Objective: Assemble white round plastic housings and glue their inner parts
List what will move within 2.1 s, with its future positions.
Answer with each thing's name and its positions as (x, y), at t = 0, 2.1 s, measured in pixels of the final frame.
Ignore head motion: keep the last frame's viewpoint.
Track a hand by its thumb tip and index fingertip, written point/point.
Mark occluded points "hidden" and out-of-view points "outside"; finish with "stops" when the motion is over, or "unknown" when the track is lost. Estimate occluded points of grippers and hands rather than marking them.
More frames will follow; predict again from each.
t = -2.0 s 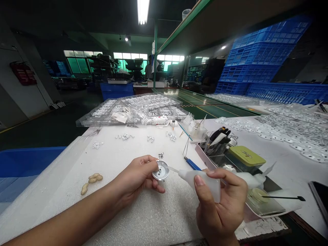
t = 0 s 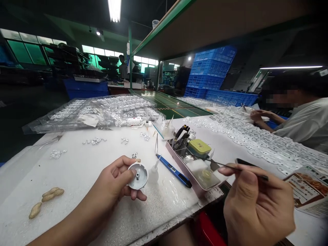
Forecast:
thin metal applicator with black handle: (239, 170) (227, 168)
right hand: (238, 171)/(238, 168) (232, 167)/(231, 165)

